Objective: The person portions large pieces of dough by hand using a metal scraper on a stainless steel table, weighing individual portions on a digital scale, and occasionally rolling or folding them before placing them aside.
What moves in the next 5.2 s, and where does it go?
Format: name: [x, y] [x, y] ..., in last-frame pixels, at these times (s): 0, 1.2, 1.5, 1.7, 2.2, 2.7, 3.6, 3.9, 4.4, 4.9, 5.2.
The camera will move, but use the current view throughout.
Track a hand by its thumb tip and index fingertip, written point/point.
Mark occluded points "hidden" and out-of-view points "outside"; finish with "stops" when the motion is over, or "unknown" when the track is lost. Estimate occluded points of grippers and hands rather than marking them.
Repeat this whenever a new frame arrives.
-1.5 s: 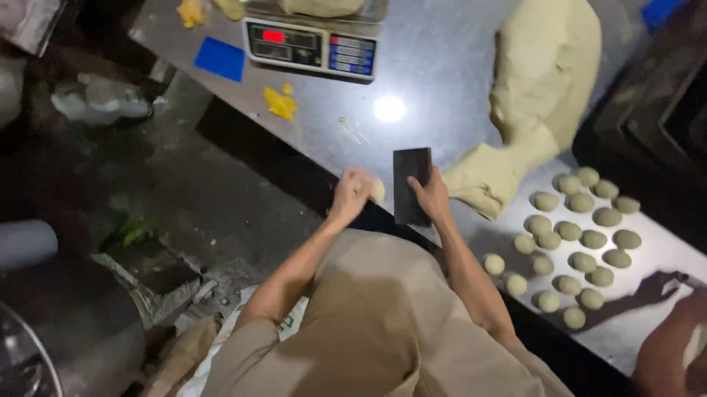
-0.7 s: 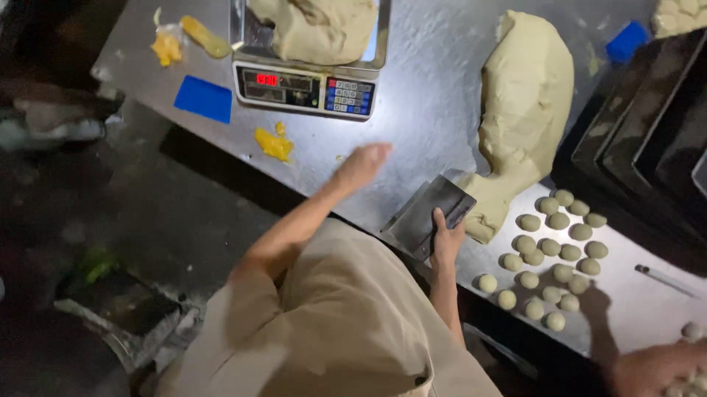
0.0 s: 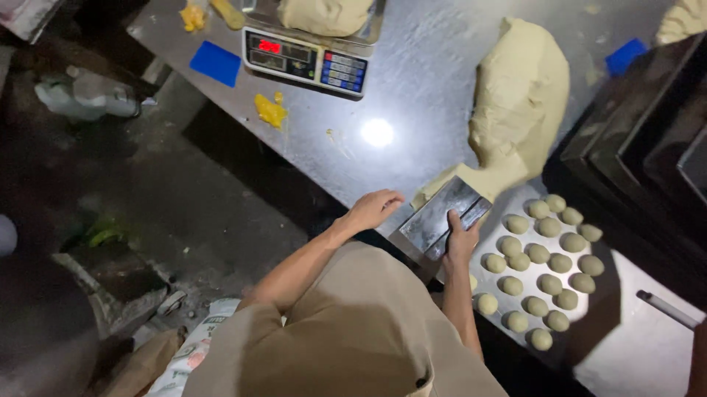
metal dough scraper: [444, 217] [359, 85] outside outside outside [438, 133] [468, 213] [428, 167] [408, 101] outside outside
medium portion of dough: [326, 13] [326, 13] [332, 24] [323, 24] [319, 12] [331, 8] [331, 8] [331, 8] [331, 8] outside outside
left hand: [399, 205]/[401, 201] outside outside outside outside outside [383, 211]/[385, 204] [365, 186]/[368, 181] outside outside outside
right hand: [452, 213]/[462, 206] [379, 112]/[391, 110] [360, 43]/[379, 40] outside outside [439, 160]/[457, 163] [471, 208]/[485, 202] [443, 169]/[456, 158] [422, 124]/[437, 119] outside outside

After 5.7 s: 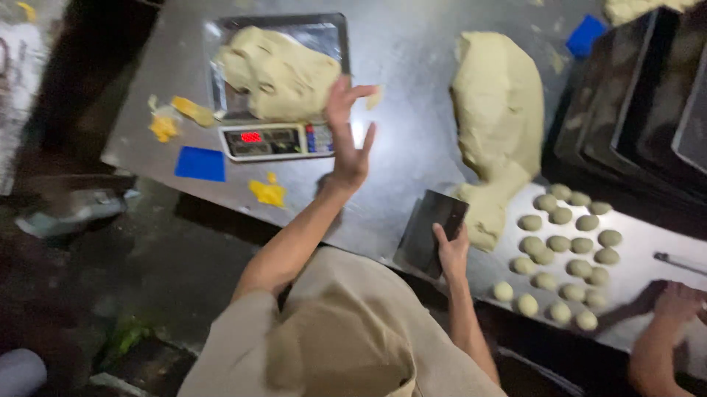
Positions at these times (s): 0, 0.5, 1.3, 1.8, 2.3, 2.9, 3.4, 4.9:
metal dough scraper: [433, 230] [496, 277] [468, 190] [457, 204] stops
medium portion of dough: [281, 74] [281, 74] [281, 74] [281, 74] [281, 74] [296, 72] [298, 100] [405, 205]
left hand: [375, 121]/[349, 83] [457, 250]/[466, 224] [314, 193]/[284, 177] [361, 201]/[359, 177] [233, 102]/[233, 103] [281, 128]/[283, 116] [306, 129]/[299, 121] [342, 216]/[325, 187]
right hand: [434, 223]/[450, 212] [506, 276]/[517, 266] [468, 193]/[476, 184] [406, 147]/[407, 143] [281, 120]/[269, 104] [282, 86]/[285, 62] [327, 100]/[309, 82] [438, 202]/[423, 190]

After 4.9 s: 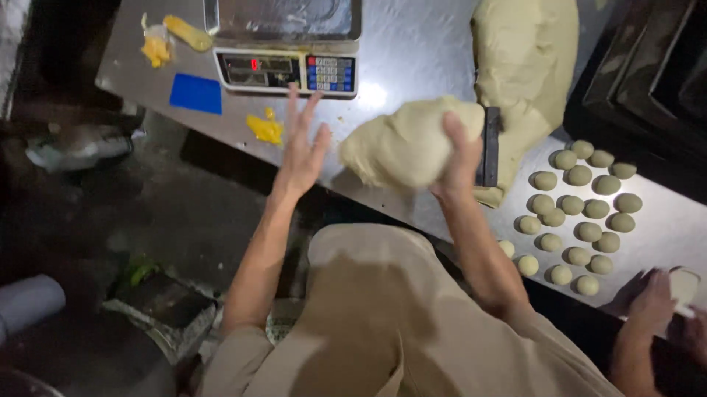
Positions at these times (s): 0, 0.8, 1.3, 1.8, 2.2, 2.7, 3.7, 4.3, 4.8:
medium portion of dough: [409, 143] [401, 151] [397, 159] [384, 116] [368, 137] [383, 167] [385, 190] [398, 181] [401, 233]
left hand: [331, 135]/[315, 99] [352, 122]/[360, 99] [365, 102]/[403, 114] [277, 76]/[256, 35] [306, 115]/[313, 106] [380, 154]/[423, 158] [385, 206]/[386, 174] [386, 155]/[418, 168] [406, 278]/[463, 186]
right hand: [441, 127]/[428, 117] [438, 129]/[404, 123] [445, 150]/[428, 142] [363, 106]/[390, 96] [358, 127]/[360, 125] [483, 212]/[450, 195] [443, 197]/[409, 190] [484, 203]/[443, 170] [442, 288]/[432, 266]

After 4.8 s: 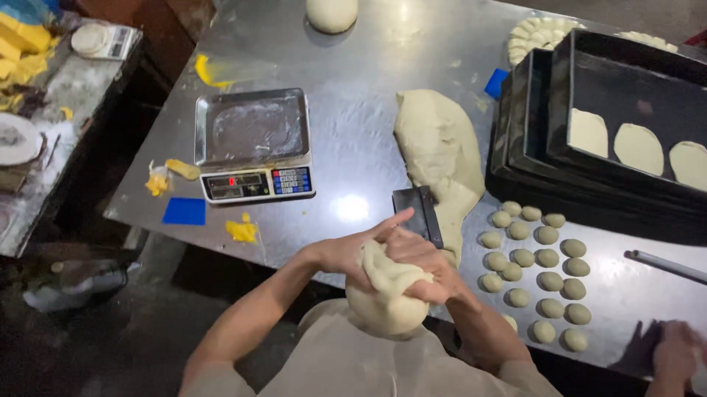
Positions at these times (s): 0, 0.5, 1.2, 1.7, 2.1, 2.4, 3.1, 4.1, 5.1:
metal dough scraper: [418, 215] [418, 215] [418, 215] [418, 215] [434, 227] [427, 223] [498, 257] [502, 281] [500, 291]
medium portion of dough: [387, 292] [385, 263] [435, 24] [381, 39] [381, 39] [381, 39] [381, 39] [381, 39] hidden
large elongated dough mass: [440, 154] [440, 154] [440, 154] [440, 154] [440, 154] [440, 154] [425, 166] [421, 168] [442, 182]
left hand: [381, 289]/[405, 212] [389, 223]/[410, 193] [225, 82]/[239, 85] [285, 142]/[295, 146] [363, 173]/[372, 182] [372, 203]/[380, 212] [442, 265]/[460, 246] [475, 237]/[496, 214] [409, 231]/[413, 213]
right hand: [407, 283]/[396, 271] [390, 193]/[386, 172] [373, 26]/[365, 5] [348, 246]/[344, 244] [461, 244]/[462, 241] [439, 238]/[456, 237] [505, 284]/[512, 271] [512, 303]/[517, 289] [503, 290]/[507, 287]

